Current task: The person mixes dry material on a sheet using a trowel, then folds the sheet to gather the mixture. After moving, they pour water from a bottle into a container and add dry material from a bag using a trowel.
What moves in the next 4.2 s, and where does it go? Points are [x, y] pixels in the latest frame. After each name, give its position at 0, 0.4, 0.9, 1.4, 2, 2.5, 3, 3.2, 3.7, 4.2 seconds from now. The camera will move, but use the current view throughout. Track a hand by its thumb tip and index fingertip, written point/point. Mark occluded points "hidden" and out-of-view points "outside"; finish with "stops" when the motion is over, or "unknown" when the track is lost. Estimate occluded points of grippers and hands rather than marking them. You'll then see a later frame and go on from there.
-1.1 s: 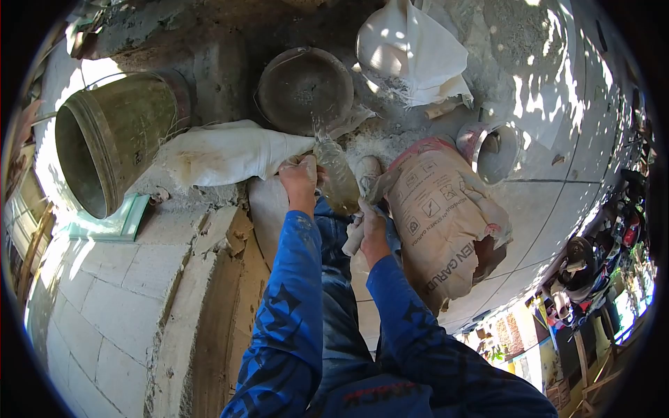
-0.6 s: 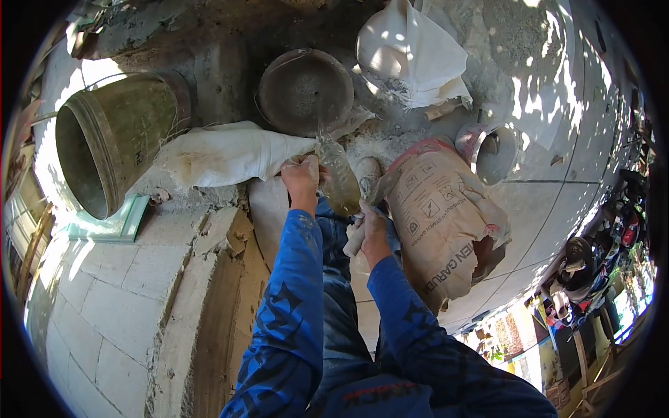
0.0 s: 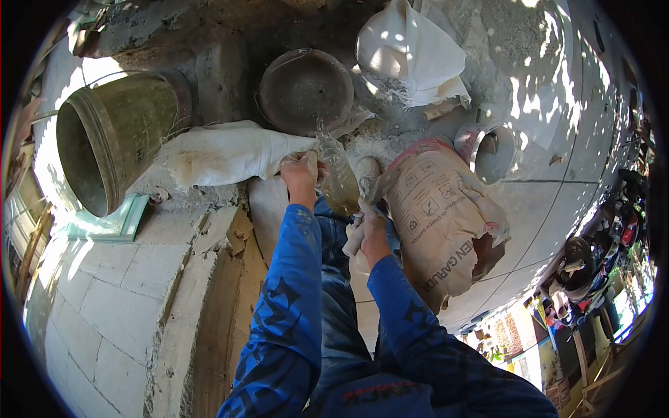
clear plastic bottle: [337, 175] [336, 176] [316, 188] [84, 284] [124, 293] [53, 207] [95, 173] [88, 151] stops
metal trowel: [365, 204] [364, 204] [361, 196] [387, 198] [377, 235] [421, 248] [420, 296] [413, 296] [433, 301] [443, 331]
left hand: [314, 152]/[318, 154] [313, 153]/[318, 158] [296, 206]/[291, 195] [83, 334]/[75, 319] [103, 333]/[96, 316] [46, 243]/[45, 240] [77, 193]/[76, 193] [112, 186]/[108, 176] [259, 99]/[258, 97] [306, 95]/[311, 99]
right hand: [360, 198]/[361, 205] [360, 199]/[361, 207] [353, 185]/[349, 189] [375, 217]/[371, 213] [371, 266]/[377, 251] [420, 287]/[430, 263] [416, 335]/[427, 323] [410, 337]/[423, 326] [429, 341]/[440, 332] [431, 374]/[445, 363]

